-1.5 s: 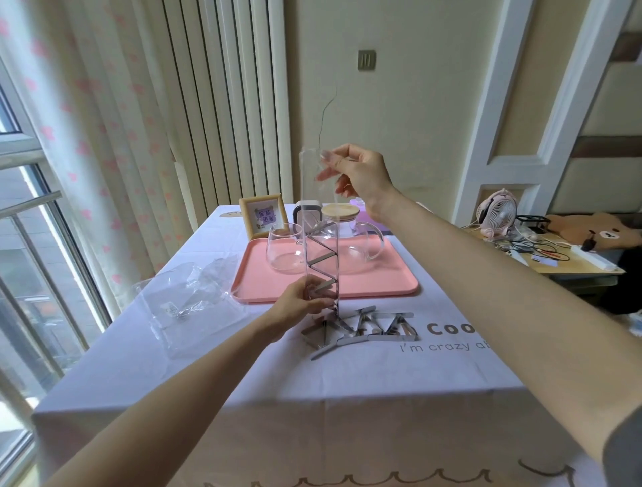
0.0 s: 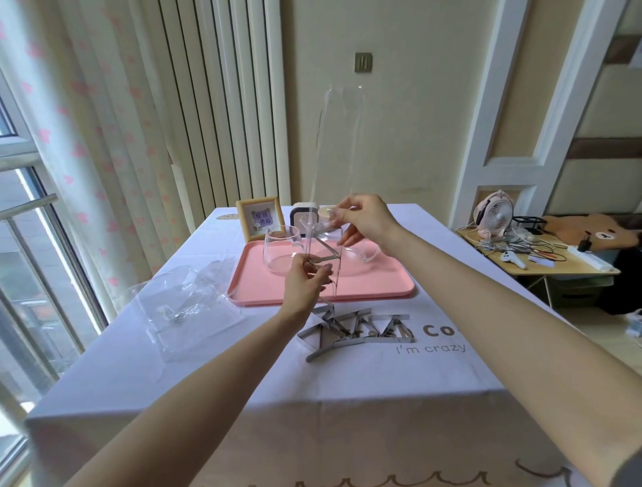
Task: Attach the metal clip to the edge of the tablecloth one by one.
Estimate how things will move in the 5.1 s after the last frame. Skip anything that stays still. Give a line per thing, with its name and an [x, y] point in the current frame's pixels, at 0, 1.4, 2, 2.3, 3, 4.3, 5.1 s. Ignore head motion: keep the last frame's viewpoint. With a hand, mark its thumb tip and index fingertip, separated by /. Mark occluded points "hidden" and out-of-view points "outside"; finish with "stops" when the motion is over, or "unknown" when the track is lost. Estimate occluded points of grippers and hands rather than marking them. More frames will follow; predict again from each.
narrow clear plastic sleeve: [333, 186] [382, 179] [318, 202] [227, 181] [211, 265] stops
triangular metal clip: hidden hidden hidden hidden hidden [412, 326] [457, 321]
left hand: [328, 266]/[320, 266] [311, 305]/[307, 283] [297, 256]/[279, 242] [218, 253]/[231, 238] [199, 262]/[197, 257] [313, 351]/[296, 343] [346, 341]/[344, 324]
right hand: [332, 214]/[335, 215] [368, 240]/[362, 231] [327, 234]/[326, 236] [294, 266]/[294, 263] [316, 286]/[312, 285] [432, 324]/[418, 318] [463, 319]/[459, 319]

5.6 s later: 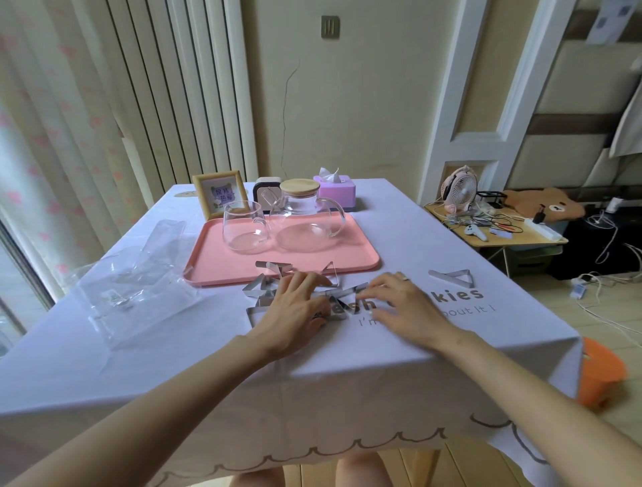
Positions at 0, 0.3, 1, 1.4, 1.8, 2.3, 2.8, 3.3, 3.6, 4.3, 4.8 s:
triangular metal clip: [452, 278] [452, 278] [452, 278] [454, 272] [443, 256] [432, 240] [424, 228] stops
triangular metal clip: [350, 294] [364, 293] [403, 289] [435, 287] [435, 265] [429, 254] [422, 244] [416, 234] stops
triangular metal clip: [335, 312] [335, 312] [389, 302] [420, 299] [422, 271] [403, 238] stops
triangular metal clip: [328, 274] [328, 274] [328, 274] [328, 274] [328, 274] [328, 274] [328, 274] [321, 278] [340, 291] [348, 296] [411, 315]
triangular metal clip: hidden hidden hidden hidden hidden hidden hidden hidden [314, 301] [324, 304] [363, 314]
left hand: [322, 320]/[322, 315] [321, 327]/[321, 318] [332, 322]/[336, 307] [343, 323]/[348, 309] [372, 318]/[375, 304] [393, 300]/[389, 282] [376, 317]/[380, 307] [318, 336]/[313, 311] [295, 330]/[291, 316] [293, 327]/[294, 333] [316, 322]/[323, 326]
right hand: [372, 311]/[358, 297] [363, 306]/[360, 298] [407, 302]/[410, 302] [435, 301]/[440, 298] [436, 278]/[436, 277] [414, 242]/[415, 243] [396, 251]/[392, 243] [355, 299]/[324, 279] [361, 294]/[345, 282] [371, 290]/[328, 302] [391, 300]/[375, 292]

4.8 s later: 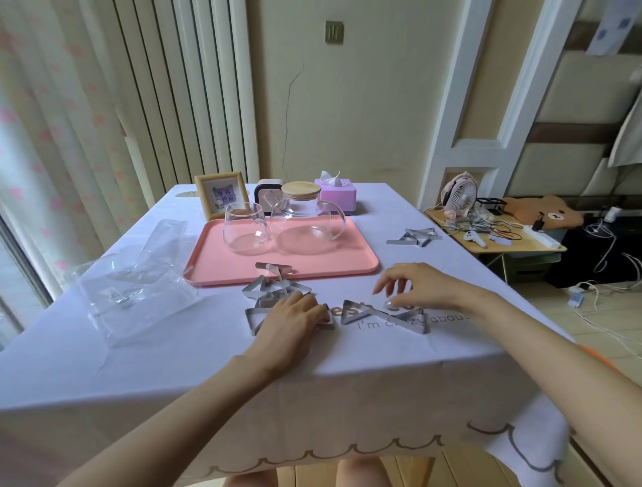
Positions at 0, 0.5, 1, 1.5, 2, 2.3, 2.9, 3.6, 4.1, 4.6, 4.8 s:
triangular metal clip: [409, 319] [417, 304] [416, 293] stops
triangular metal clip: [323, 323] [360, 316] [350, 322] stops
triangular metal clip: hidden hidden hidden hidden hidden [263, 296] [249, 295] [192, 220] [140, 211] [150, 232] [153, 235]
triangular metal clip: hidden hidden hidden [306, 297] [291, 287] [280, 288] [275, 291] [231, 243] [169, 205] [163, 209] [162, 221]
left hand: [315, 324]/[322, 328] [352, 330]/[366, 318] [274, 312]/[267, 298] [268, 306]/[263, 300] [281, 307]/[275, 303] [271, 306]/[261, 306] [245, 306]/[241, 287] [176, 216]/[172, 211] [129, 207]/[123, 203] [141, 225]/[138, 226] [137, 228]/[143, 225]
right hand: [390, 304]/[375, 296] [418, 306]/[403, 309] [347, 292]/[316, 292] [326, 295]/[323, 294] [305, 285]/[304, 282] [289, 287]/[286, 283] [296, 289]/[289, 291] [257, 238]/[253, 239] [193, 203]/[187, 203] [186, 204]/[182, 203] [183, 210]/[180, 209]

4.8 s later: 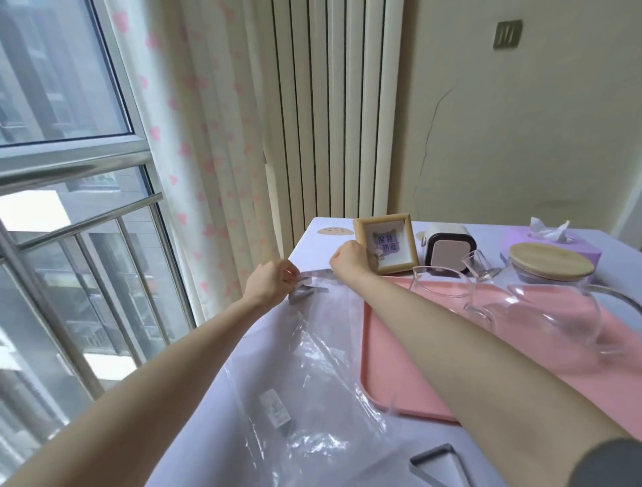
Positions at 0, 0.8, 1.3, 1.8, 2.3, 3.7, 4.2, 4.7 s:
triangular metal clip: [516, 405] [516, 405] [510, 408] [567, 462] outside [483, 197] [463, 226] [464, 237]
triangular metal clip: [441, 466] [441, 466] [450, 472] outside outside [433, 188] [437, 219] [428, 227]
triangular metal clip: outside outside outside outside outside [432, 197] [437, 228] [435, 234]
left hand: [290, 282]/[295, 277] [381, 372]/[391, 365] outside outside outside/[512, 483] [429, 188]/[420, 190] [428, 218]/[424, 221] [418, 213]/[417, 215]
right hand: [342, 262]/[336, 259] [439, 341]/[425, 344] [535, 432]/[547, 427] outside outside [506, 197]/[499, 201] [483, 219]/[481, 221] [486, 211]/[477, 215]

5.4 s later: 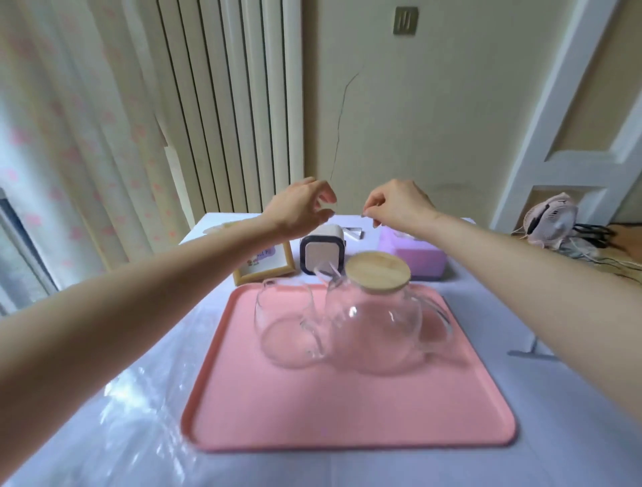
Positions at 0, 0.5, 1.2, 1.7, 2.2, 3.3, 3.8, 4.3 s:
left hand: [331, 210]/[333, 200] [356, 362]/[352, 335] outside outside outside outside outside outside
right hand: [372, 211]/[365, 218] [443, 349]/[427, 362] outside outside outside outside outside outside

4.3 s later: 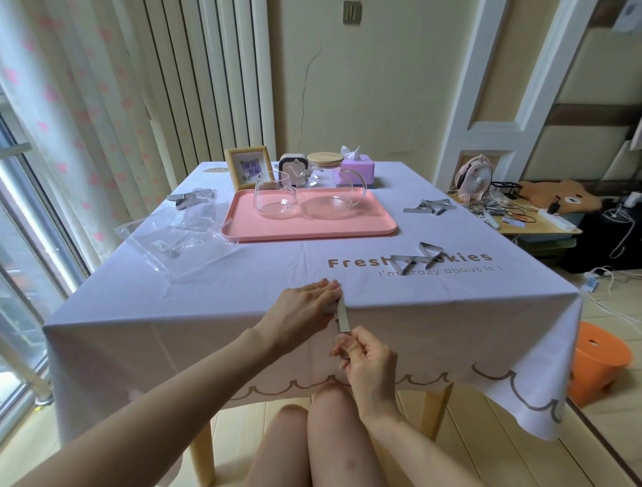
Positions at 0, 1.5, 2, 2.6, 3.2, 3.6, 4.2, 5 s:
triangular metal clip: [342, 316] [343, 313] [342, 311] [339, 306] [339, 305] stops
left hand: [326, 320]/[336, 295] [326, 317]/[339, 295] [324, 319]/[339, 293] [330, 316]/[338, 293] [324, 320]/[335, 290] [323, 319]/[334, 291] [348, 307]/[335, 290] [347, 310]/[331, 296]
right hand: [339, 335]/[338, 354] [342, 327]/[340, 348] [343, 322]/[339, 341] [338, 316]/[333, 331] [330, 335]/[343, 293] [336, 320]/[347, 300] [340, 311]/[347, 301] [387, 268]/[392, 257]

